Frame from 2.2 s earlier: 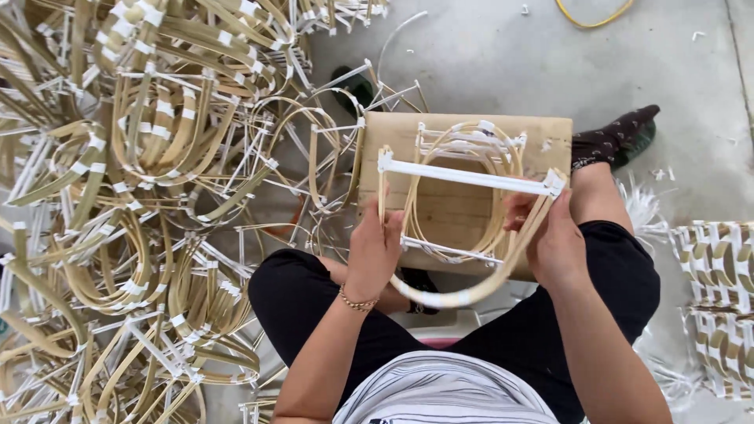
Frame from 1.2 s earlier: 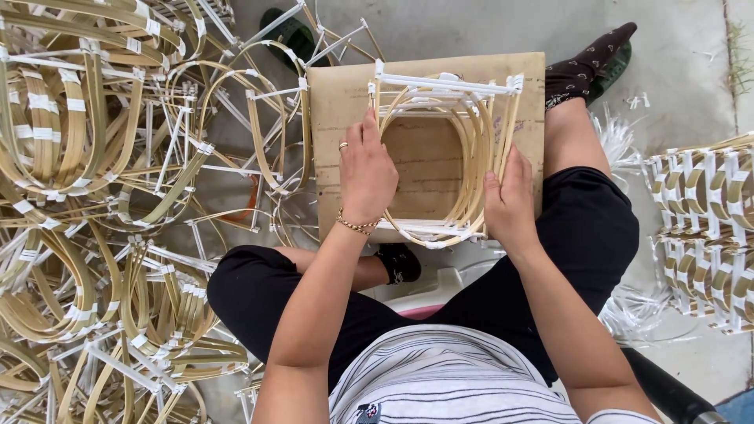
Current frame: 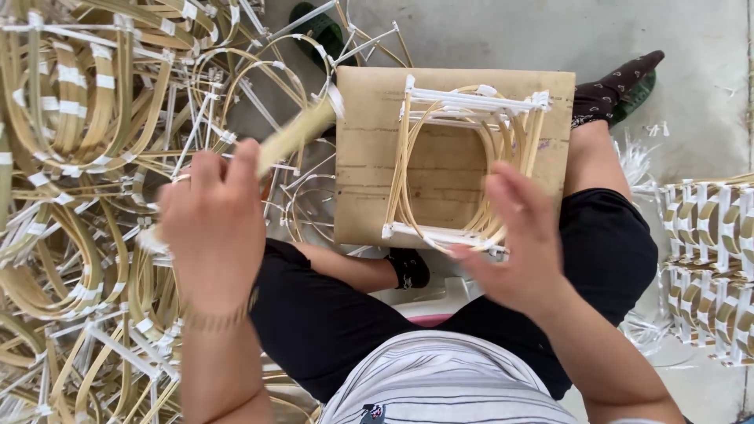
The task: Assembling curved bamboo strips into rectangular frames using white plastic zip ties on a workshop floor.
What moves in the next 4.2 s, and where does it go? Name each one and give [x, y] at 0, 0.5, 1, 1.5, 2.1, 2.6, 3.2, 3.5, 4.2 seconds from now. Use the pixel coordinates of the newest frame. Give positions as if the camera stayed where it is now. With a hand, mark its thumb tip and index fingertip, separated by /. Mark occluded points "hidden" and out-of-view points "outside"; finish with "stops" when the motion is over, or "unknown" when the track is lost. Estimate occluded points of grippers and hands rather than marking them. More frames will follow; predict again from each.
U-shaped bamboo frame with white crossbar: [247, 171] [513, 122] [544, 153] [499, 143] [531, 161] [520, 293] [334, 228] outside outside
left hand: [249, 169]/[248, 148] [405, 204]/[370, 147] [443, 212]/[410, 160] [411, 187]/[424, 164] [411, 195]/[418, 161] [393, 252]/[400, 224] [271, 244]/[255, 221] outside [227, 390]/[210, 390]
right hand: [452, 245]/[492, 179] [547, 168]/[563, 120] [567, 204]/[606, 156] [549, 178]/[577, 142] [585, 226]/[629, 194] [601, 329]/[634, 320] [499, 268]/[518, 234] [457, 182]/[446, 181] [422, 190]/[415, 171]

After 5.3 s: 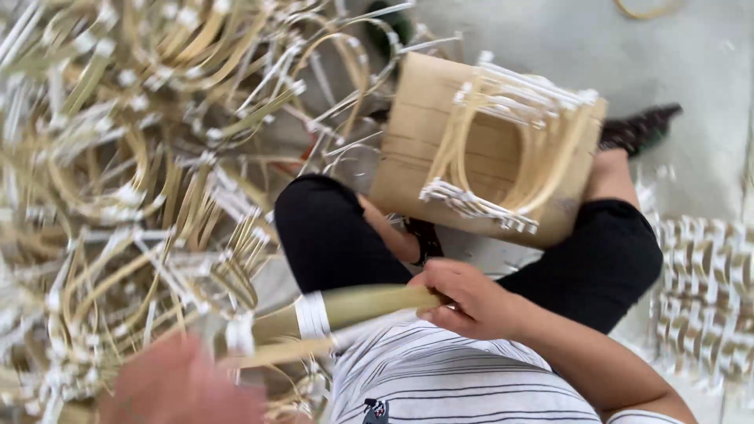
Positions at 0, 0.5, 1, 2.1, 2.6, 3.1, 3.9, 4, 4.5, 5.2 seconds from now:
U-shaped bamboo frame with white crossbar: [324, 324] [350, 305] [369, 291] [388, 264] [518, 180] [509, 179] [514, 175] stops
U-shaped bamboo frame with white crossbar: hidden hidden hidden hidden hidden hidden hidden hidden [163, 201] [562, 206]
right hand: [421, 311]/[410, 287] [432, 321]/[424, 305] [430, 324]/[423, 306] [454, 301]/[445, 290] [567, 219]/[582, 191] [544, 219]/[571, 192] [611, 213]/[605, 206] [640, 234]/[625, 233] [551, 230]/[541, 209] [584, 244]/[573, 226]

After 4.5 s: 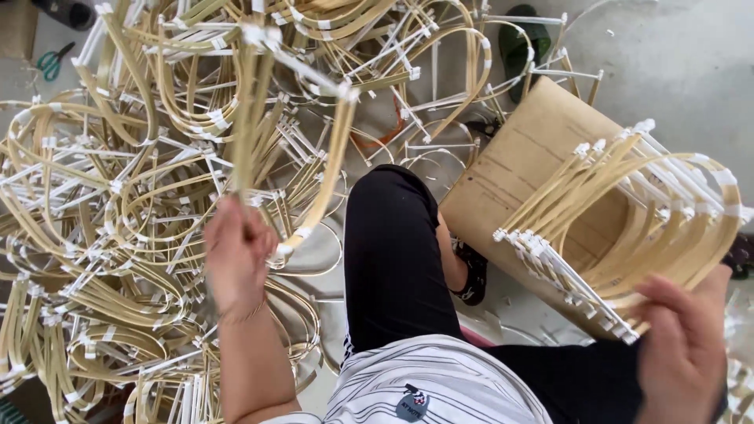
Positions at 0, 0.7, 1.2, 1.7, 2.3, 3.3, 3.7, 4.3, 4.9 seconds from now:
U-shaped bamboo frame with white crossbar: [289, 141] [745, 309] [753, 244] outside stops
white plastic tie: hidden hidden hidden hidden hidden [539, 279] [528, 272] [538, 288] [565, 262]
left hand: [232, 195]/[258, 217] [571, 214]/[574, 177] [586, 178]/[616, 141] [600, 183]/[619, 143] [400, 98]/[395, 82] [506, 264]/[500, 266] [519, 251]/[519, 258] [536, 260]/[534, 259] [526, 229]/[521, 225]
right hand: [658, 309]/[652, 282] [688, 337]/[678, 312] [672, 278]/[733, 262] [680, 304]/[729, 297] [592, 405]/[604, 410] [552, 265]/[550, 265] [540, 270]/[531, 272] [556, 274]/[553, 276] [585, 284]/[582, 284]

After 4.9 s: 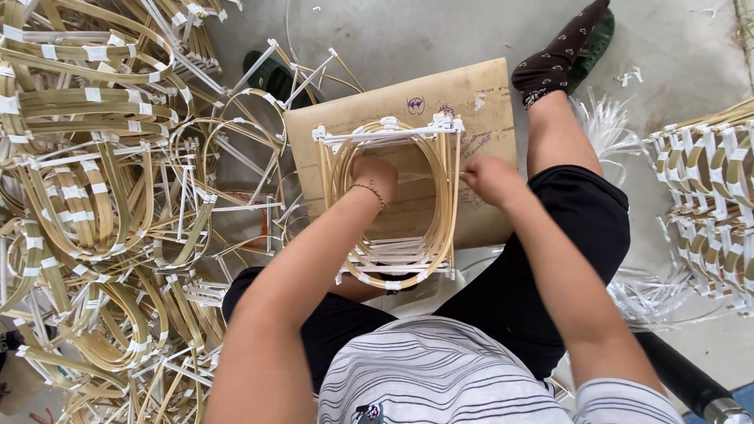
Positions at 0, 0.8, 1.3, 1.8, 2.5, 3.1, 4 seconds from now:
white plastic tie: [436, 177] [480, 184] [426, 209] [450, 215] [449, 228] [480, 176] [465, 187]
left hand: [382, 187]/[380, 185] [391, 205]/[389, 208] [435, 210]/[423, 206] [428, 208]/[439, 197] [440, 192]/[445, 187] [459, 182]/[460, 176] [467, 200]/[471, 193]
right hand: [466, 176]/[468, 175] [547, 187]/[557, 192] [460, 189]/[448, 180] [446, 211]/[438, 205] [444, 200]/[445, 193] [513, 165]/[504, 164] [479, 190]/[473, 183]

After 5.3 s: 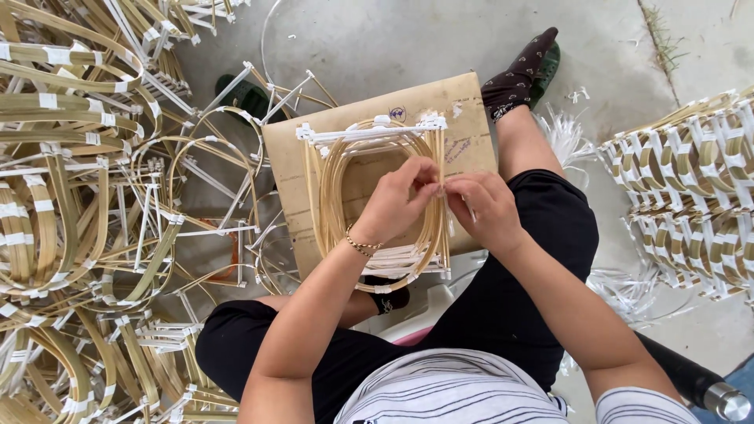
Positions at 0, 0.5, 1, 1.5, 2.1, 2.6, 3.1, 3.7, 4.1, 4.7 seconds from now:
white plastic tie: [450, 194] [457, 196] [439, 177] stops
white plastic tie: hidden hidden hidden [614, 319] [541, 251] [349, 197] [306, 202] [361, 196] [307, 176] [331, 171]
left hand: [440, 190]/[440, 179] [429, 199]/[427, 194] [394, 185]/[391, 181] [210, 180]/[216, 190] [314, 214]/[323, 213] [355, 207]/[352, 196] [288, 206]/[294, 217] [329, 221]/[328, 211] [322, 211]/[315, 210] [333, 219]/[299, 182]
right hand: [449, 189]/[452, 180] [471, 200]/[473, 191] [545, 267]/[542, 265] [576, 282]/[578, 279] [572, 208]/[566, 206] [357, 183]/[360, 177] [354, 191]/[358, 190] [391, 193]/[400, 193] [337, 186]/[330, 186] [328, 203]/[326, 210]

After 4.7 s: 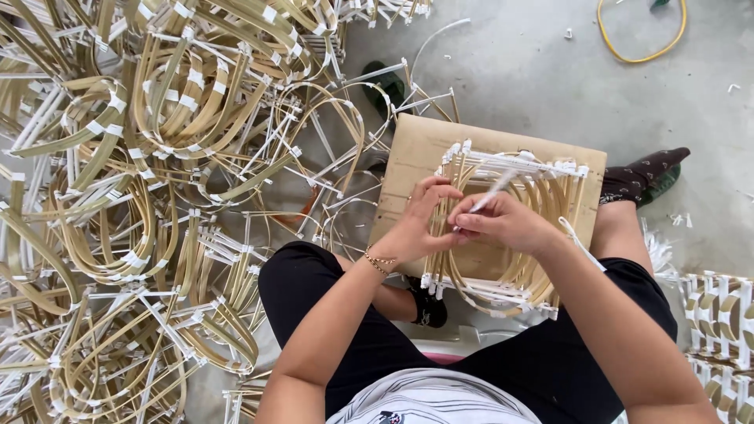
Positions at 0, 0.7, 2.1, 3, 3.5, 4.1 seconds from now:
white plastic tie: [485, 198] [470, 237] [445, 220] [425, 229] [437, 230] [448, 234]
left hand: [463, 238]/[456, 192] [453, 219]/[457, 219] [442, 228]/[444, 227] [424, 217]/[429, 203] [430, 235]/[433, 227] [421, 229]/[419, 225]
right hand: [460, 223]/[452, 227] [465, 233]/[466, 226] [457, 228]/[448, 216] [434, 236]/[431, 236] [440, 235]/[441, 228] [475, 237]/[473, 231]

